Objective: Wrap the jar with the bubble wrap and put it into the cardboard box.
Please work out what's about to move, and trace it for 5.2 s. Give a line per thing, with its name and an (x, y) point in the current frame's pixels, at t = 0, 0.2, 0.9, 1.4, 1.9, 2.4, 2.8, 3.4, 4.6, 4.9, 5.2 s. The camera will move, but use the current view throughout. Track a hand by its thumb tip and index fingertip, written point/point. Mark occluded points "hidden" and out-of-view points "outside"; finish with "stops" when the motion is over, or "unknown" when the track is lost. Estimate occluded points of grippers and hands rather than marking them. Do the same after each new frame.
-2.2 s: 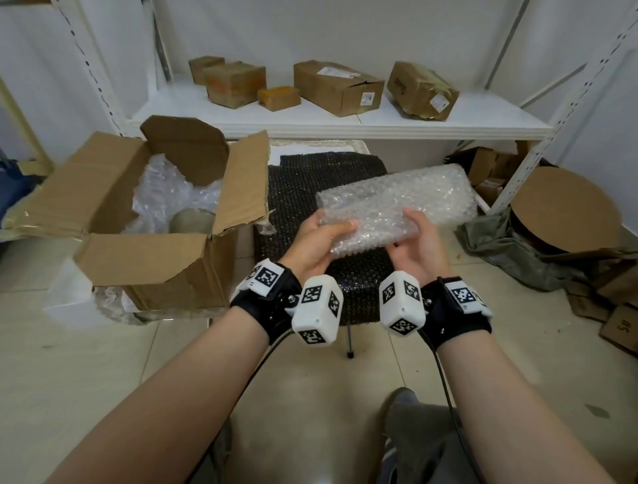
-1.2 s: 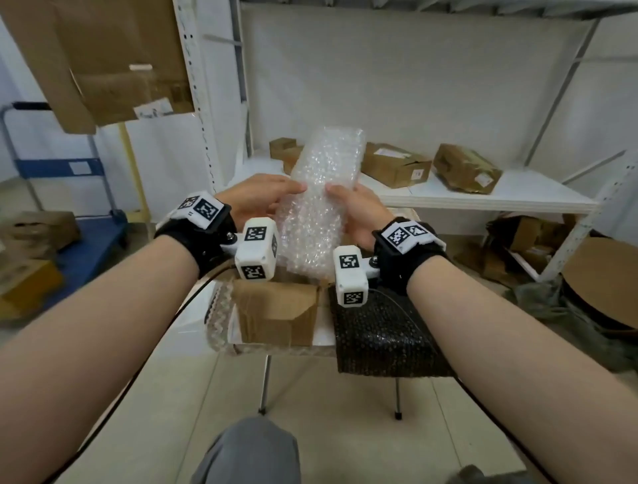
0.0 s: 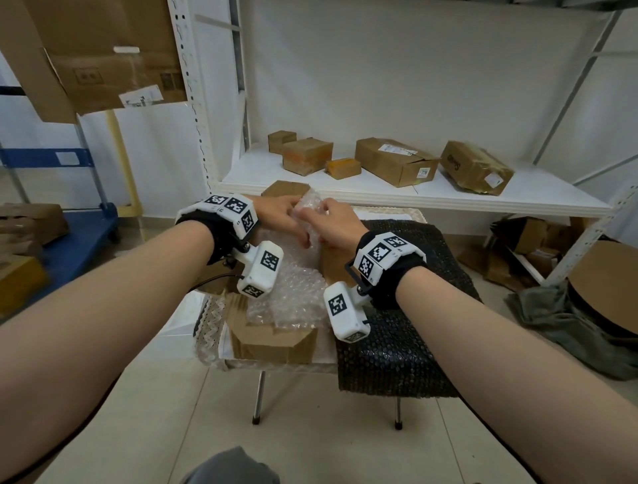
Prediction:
folded clear bubble wrap: (297, 271) (299, 270) (313, 264) (303, 254) (311, 258) (307, 253) (309, 253) (308, 250) (294, 251) stops
left hand: (315, 250)/(310, 218) (300, 242)/(288, 233) (313, 233)/(302, 238) (302, 226)/(301, 238) (313, 276)/(310, 261) (300, 292)/(314, 293) (309, 304)/(323, 305) (304, 304)/(306, 317) (256, 289)/(275, 268) (262, 301)/(287, 247) (263, 302)/(288, 250)
right hand: (287, 207)/(309, 214) (300, 217)/(320, 205) (299, 240)/(315, 258) (309, 296)/(320, 298) (313, 230)/(309, 237) (312, 249)/(311, 248) (311, 269)/(312, 249) (320, 299)/(322, 272) (302, 290)/(297, 259) (296, 290)/(296, 263) (291, 291)/(293, 267)

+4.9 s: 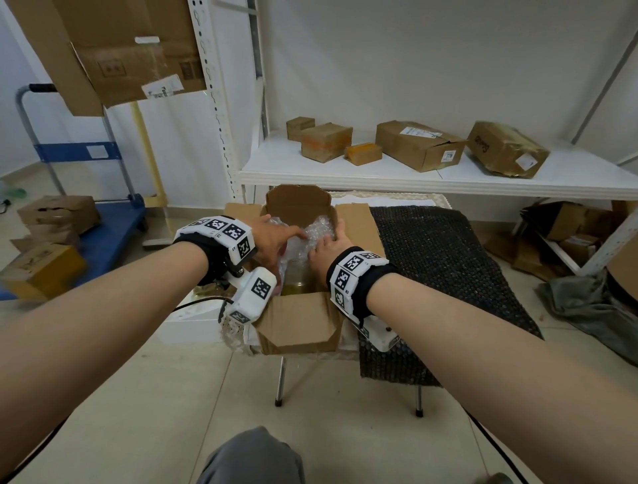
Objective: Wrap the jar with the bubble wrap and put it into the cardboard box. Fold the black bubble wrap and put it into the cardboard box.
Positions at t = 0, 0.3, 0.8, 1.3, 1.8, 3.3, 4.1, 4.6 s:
folded clear bubble wrap: (315, 237) (316, 237) (314, 237) (315, 239) (310, 225) (325, 241) stops
black bubble wrap sheet: (441, 279) (441, 279) (441, 279) (441, 279) (441, 279) (450, 299) (451, 286) (453, 289)
left hand: (283, 288)/(307, 234) (284, 289)/(308, 238) (283, 287)/(303, 244) (284, 286)/(301, 244) (286, 274)/(299, 243) (453, 343)/(444, 330) (478, 352)/(474, 299) (464, 368)/(450, 298)
right hand: (317, 277)/(316, 250) (312, 278)/(313, 254) (314, 277)/(310, 249) (308, 275)/(310, 256) (308, 263)/(307, 257) (511, 329)/(527, 333) (506, 297)/(507, 304) (520, 333)/(500, 299)

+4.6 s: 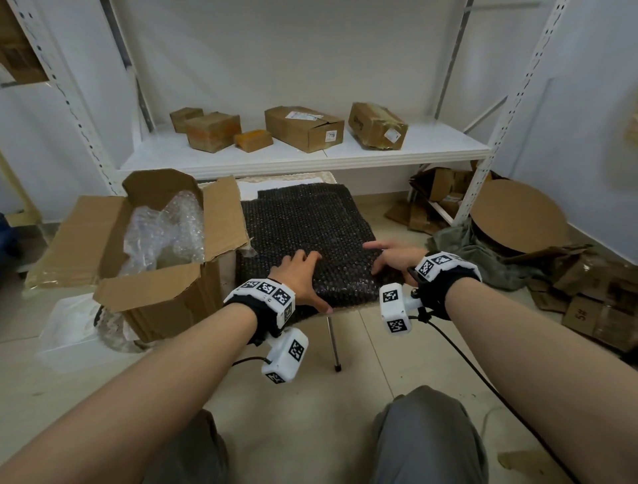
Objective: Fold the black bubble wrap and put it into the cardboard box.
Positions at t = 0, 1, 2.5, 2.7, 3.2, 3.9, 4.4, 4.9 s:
black bubble wrap sheet: (311, 247) (317, 247) (324, 251) (325, 249) (329, 248) (331, 242) (318, 245) (332, 248)
left hand: (330, 311)/(319, 257) (328, 273)/(321, 253) (292, 247)/(297, 237) (287, 246)/(299, 220) (327, 222)/(301, 236) (317, 253)/(307, 249) (333, 289)/(329, 256) (284, 264)/(264, 246)
right hand: (370, 273)/(357, 249) (351, 245)/(347, 239) (364, 246)/(353, 238) (366, 239)/(356, 229) (373, 240)/(365, 215) (339, 250)/(343, 242) (326, 242)/(344, 248) (339, 254)/(347, 254)

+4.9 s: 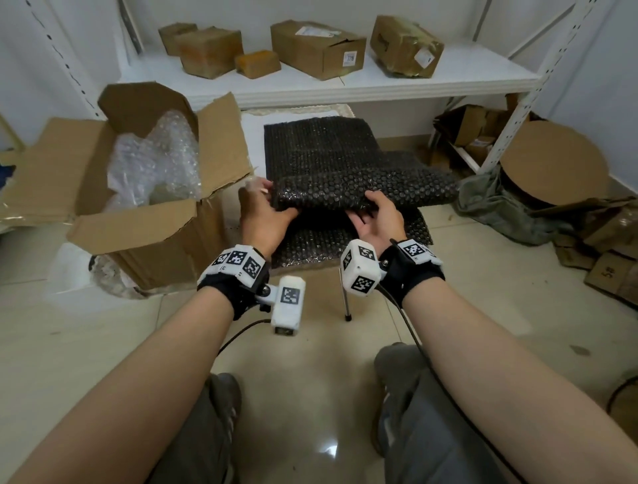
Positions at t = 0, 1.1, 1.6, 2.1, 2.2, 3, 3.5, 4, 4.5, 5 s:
black bubble wrap sheet: (354, 189) (338, 201) (348, 203) (363, 190) (369, 189) (355, 155) (333, 205) (357, 197) (357, 199) (366, 211)
left hand: (297, 206)/(274, 186) (277, 210)/(271, 205) (298, 217)/(288, 222) (302, 201)/(272, 173) (311, 208)/(286, 167) (280, 172)/(290, 167) (282, 186)/(255, 188) (320, 232)/(308, 220) (334, 213)/(322, 210) (327, 247)/(328, 238)
right hand: (361, 197)/(369, 197) (388, 202)/(403, 207) (399, 197)/(400, 205) (391, 200)/(378, 206) (391, 198)/(379, 214) (410, 163)/(375, 175) (360, 218)/(362, 213) (381, 186)/(359, 201) (358, 195)/(352, 198) (385, 182)/(377, 202)

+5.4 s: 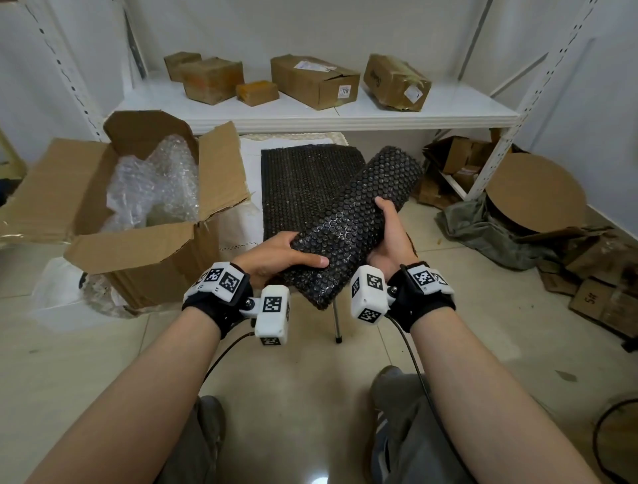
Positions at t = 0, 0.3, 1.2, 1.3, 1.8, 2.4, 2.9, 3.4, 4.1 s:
black bubble wrap sheet: (354, 226) (354, 228) (322, 165) (302, 156) (172, 99) (131, 124) (121, 148) (138, 167) (132, 193)
left hand: (326, 265)/(323, 254) (342, 254)/(335, 241) (308, 197)/(307, 107) (287, 175)/(281, 102) (139, 76)/(137, 78) (93, 126)/(100, 126) (73, 124)/(78, 125) (104, 194)/(106, 165) (102, 195)/(110, 176)
right hand: (370, 198)/(355, 206) (362, 231)/(350, 224) (329, 203)/(345, 117) (310, 179)/(322, 109) (178, 96)/(214, 50) (150, 134)/(152, 108) (81, 135)/(116, 133) (158, 170)/(164, 150) (147, 208)/(149, 170)

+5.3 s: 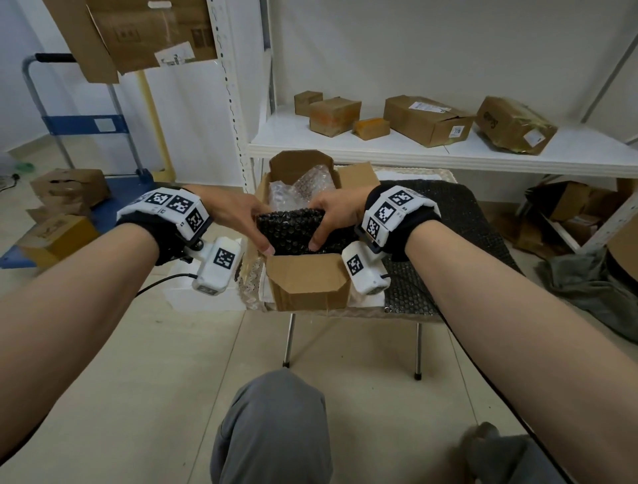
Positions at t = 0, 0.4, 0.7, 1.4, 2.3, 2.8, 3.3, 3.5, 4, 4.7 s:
black bubble wrap sheet: (296, 230) (300, 238) (303, 230) (303, 247) (310, 238) (306, 236) stops
black bubble wrap sheet: (424, 269) (424, 269) (424, 269) (424, 269) (424, 269) (424, 269) (424, 269) (424, 269) (424, 269) (497, 227)
left hand: (275, 256)/(278, 239) (291, 240)/(279, 241) (290, 223)/(281, 225) (285, 246)/(279, 238) (290, 246)/(287, 232) (368, 216)/(350, 205) (457, 256)/(455, 250) (461, 294)/(456, 280) (441, 308)/(447, 294) (465, 259)/(459, 255)
right hand: (310, 247)/(310, 235) (313, 240)/(316, 243) (327, 232)/(315, 208) (325, 244)/(323, 240) (328, 232)/(325, 229) (399, 176)/(394, 179) (477, 228)/(468, 230) (477, 275)/(470, 269) (477, 292)/(470, 284) (526, 211)/(494, 239)

